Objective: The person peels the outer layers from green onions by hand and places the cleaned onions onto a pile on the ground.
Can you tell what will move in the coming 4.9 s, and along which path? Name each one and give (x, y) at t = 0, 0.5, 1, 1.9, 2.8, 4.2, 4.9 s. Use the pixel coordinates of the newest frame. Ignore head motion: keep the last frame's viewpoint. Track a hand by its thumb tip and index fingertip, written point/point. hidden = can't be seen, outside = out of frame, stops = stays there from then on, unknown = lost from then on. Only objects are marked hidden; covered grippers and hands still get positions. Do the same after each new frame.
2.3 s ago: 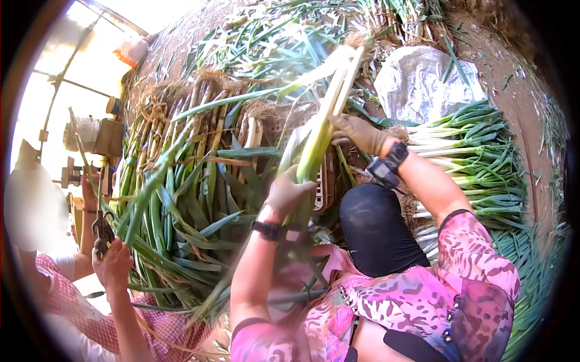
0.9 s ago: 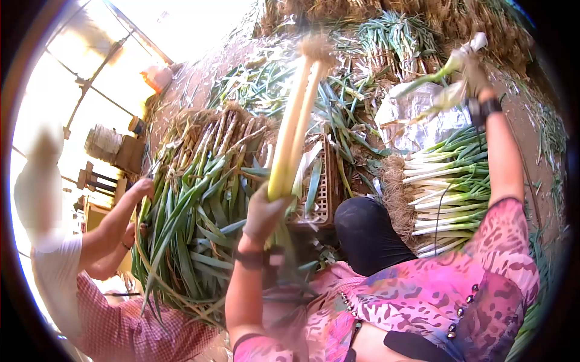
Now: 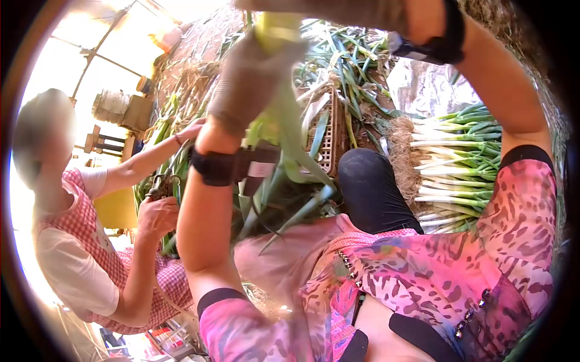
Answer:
pair of green onions: (276, 36) (539, 119) (476, 194) hidden hidden hidden hidden
green onion: hidden (298, 136) (310, 120) (338, 131) (304, 144) (260, 112) (486, 156)
left hand: (298, 51)/(291, 41) (259, 117)/(254, 114) (299, 148)/(292, 139) (321, 155)/(326, 151) (293, 191)/(289, 182) (263, 154)/(264, 153) (291, 143)/(286, 138)
right hand: (373, 22)/(367, 10) (532, 133)/(536, 130) (480, 187)/(480, 188) (367, 70)/(357, 75) (398, 62)/(391, 53) (306, 20)/(301, 13) (472, 167)/(473, 169)

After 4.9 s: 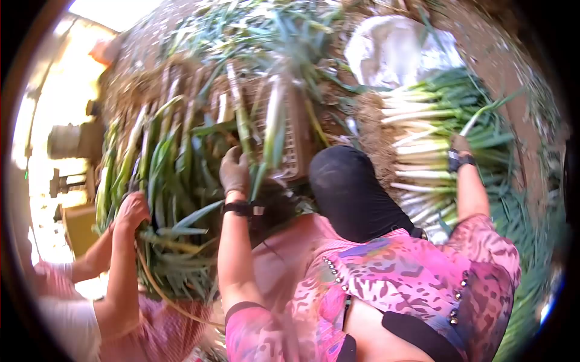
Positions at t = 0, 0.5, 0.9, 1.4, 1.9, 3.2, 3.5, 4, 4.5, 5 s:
green onion: (467, 129) (439, 111) (439, 111) hidden hidden hidden hidden hidden hidden hidden
green onion: (242, 127) (249, 120) (262, 130) (246, 181) (243, 174) (113, 78) (70, 128) (98, 92) (53, 195) (177, 152)
left hand: (245, 154)/(238, 148) (255, 139)/(253, 139) (263, 161)/(250, 148) (255, 205)/(236, 185) (264, 185)/(261, 182) (155, 67)/(169, 59) (94, 96)/(98, 98) (131, 62)/(138, 61) (62, 175)/(66, 166) (216, 157)/(215, 140)
right hand: (451, 140)/(452, 142) (374, 123)/(378, 127) (260, 114)/(259, 118) (295, 70)/(289, 71) (287, 43)/(282, 43) (196, 115)/(194, 102) (256, 69)/(274, 67) (241, 96)/(247, 83) (428, 98)/(429, 93) (264, 40)/outside

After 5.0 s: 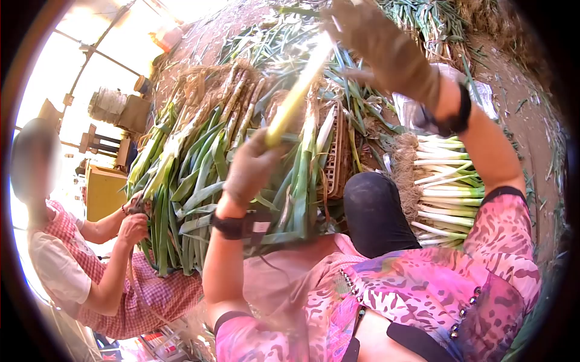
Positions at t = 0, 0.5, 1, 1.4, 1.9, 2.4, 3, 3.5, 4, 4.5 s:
green onion: (281, 122) (498, 146) (466, 172) hidden hidden hidden hidden hidden hidden hidden
thick green onion: (308, 140) (308, 140) (310, 144) (340, 139) (323, 139) (322, 153) (318, 149) (317, 152) (334, 151) (326, 156)
left hand: (283, 147)/(283, 136) (311, 135)/(306, 122) (308, 164)/(301, 161) (331, 174)/(321, 164) (334, 159)/(328, 150) (325, 173)/(329, 167) (326, 172)/(323, 160) (328, 170)/(319, 159) (334, 167)/(345, 177) (308, 172)/(337, 191)
right hand: (345, 68)/(331, 30) (491, 159)/(489, 160) (437, 170)/(437, 172) (336, 111)/(328, 121) (318, 139)/(325, 128) (332, 106)/(330, 101) (328, 149)/(333, 150) (326, 175)/(325, 161) (358, 79)/(355, 82) (408, 30)/(402, 31)

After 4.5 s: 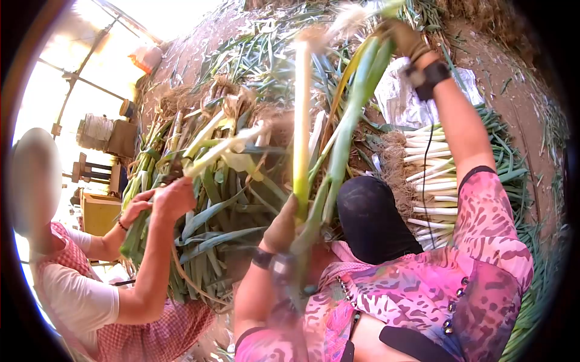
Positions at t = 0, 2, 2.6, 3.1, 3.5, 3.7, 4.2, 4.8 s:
thick green onion: (301, 176) (328, 182) (469, 71) (466, 165) (452, 156) (452, 156) hidden hidden
pair of green onions: hidden hidden hidden (294, 153) (292, 131) (294, 140) (319, 166) (291, 153)
left hand: (288, 191)/(319, 205) (336, 183)/(337, 167) (283, 169)/(297, 166) (303, 179)/(306, 180) (299, 147)/(284, 138) (300, 153)/(286, 147) (305, 244)/(305, 241) (305, 190)/(292, 183)
right hand: (378, 30)/(372, 31) (331, 167)/(309, 150) (462, 63)/(462, 63) (462, 162)/(461, 165) (431, 153)/(432, 152) (375, 133)/(372, 136) (329, 125)/(327, 128) (267, 131)/(269, 131)

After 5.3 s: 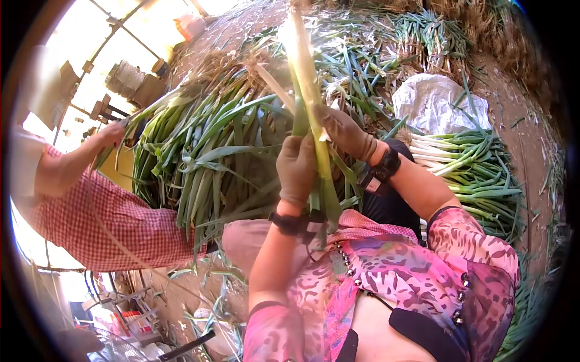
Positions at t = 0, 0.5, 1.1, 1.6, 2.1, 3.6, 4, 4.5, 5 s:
pair of green onions: (313, 122) (303, 141) (293, 122) (281, 117) (276, 110) (301, 149) (245, 114) (213, 93) (248, 111)
left hand: (308, 137)/(312, 142) (309, 171)/(310, 160) (288, 145)/(286, 137) (287, 131)/(286, 127) (284, 130)/(280, 124) (301, 167)/(303, 162) (237, 102)/(247, 103) (200, 76)/(208, 73) (252, 104)/(256, 104)
right hand: (315, 111)/(304, 109) (311, 120)/(302, 124) (332, 87)/(336, 75) (348, 80)/(340, 72) (368, 81)/(355, 79) (389, 14)/(385, 17) (368, 90)/(359, 88) (335, 174)/(333, 163) (320, 42)/(320, 29)

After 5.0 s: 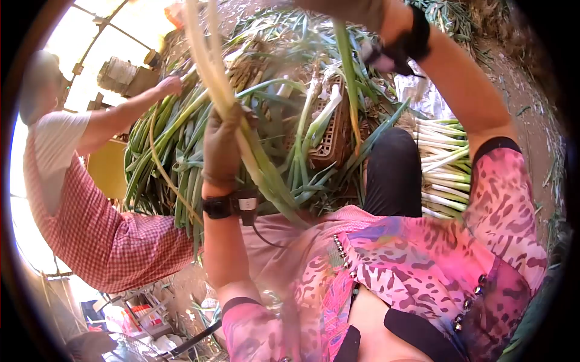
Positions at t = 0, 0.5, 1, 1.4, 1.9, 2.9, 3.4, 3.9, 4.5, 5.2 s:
pair of green onions: (231, 118) (490, 69) (467, 185) (460, 164) hidden hidden hidden hidden hidden hidden
bunch of green onions: (310, 127) (310, 127) (310, 127) (312, 121) (314, 118) (311, 99) (316, 51) (282, 64) (263, 112) (274, 101)
left hand: (237, 106)/(242, 105) (315, 83)/(305, 68) (301, 148)/(295, 146) (311, 140)/(300, 135) (321, 135)/(316, 139) (310, 119)/(307, 116) (310, 76)/(313, 60) (284, 85)/(290, 71) (281, 115)/(283, 113) (298, 114)/(298, 107)
right hand: (315, 25)/(315, 10) (506, 101)/(512, 102) (463, 181)/(466, 183) (436, 150)/(434, 155) (358, 101)/(353, 102) (316, 102)/(315, 101) (328, 34)/(316, 30) (294, 46)/(290, 42) (334, 27)/(332, 33) (278, 89)/(282, 95)

